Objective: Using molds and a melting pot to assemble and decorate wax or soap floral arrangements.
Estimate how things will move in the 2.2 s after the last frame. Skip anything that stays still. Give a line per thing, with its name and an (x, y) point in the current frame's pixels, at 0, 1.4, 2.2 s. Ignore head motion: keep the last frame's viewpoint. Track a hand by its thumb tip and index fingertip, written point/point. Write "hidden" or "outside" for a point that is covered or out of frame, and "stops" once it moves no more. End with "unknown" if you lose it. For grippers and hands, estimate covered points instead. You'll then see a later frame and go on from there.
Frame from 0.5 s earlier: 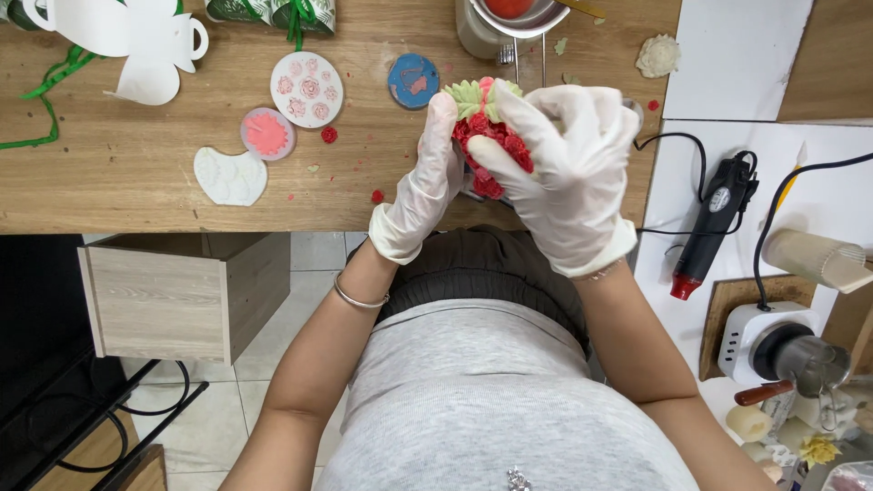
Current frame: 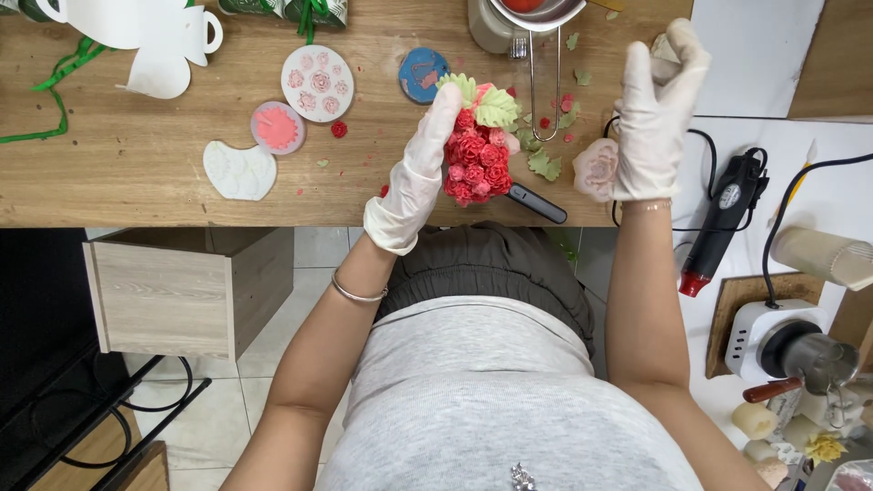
red rose wax arrangement with green leaves: (479, 143) (461, 133) (467, 134)
small gold spoon: (604, 4) hidden (608, 29)
left hand: (446, 91)/(499, 101) (462, 118)/(473, 99) (482, 147)/(472, 91)
right hand: (635, 51)/(678, 25) outside (769, 23)/(706, 44)

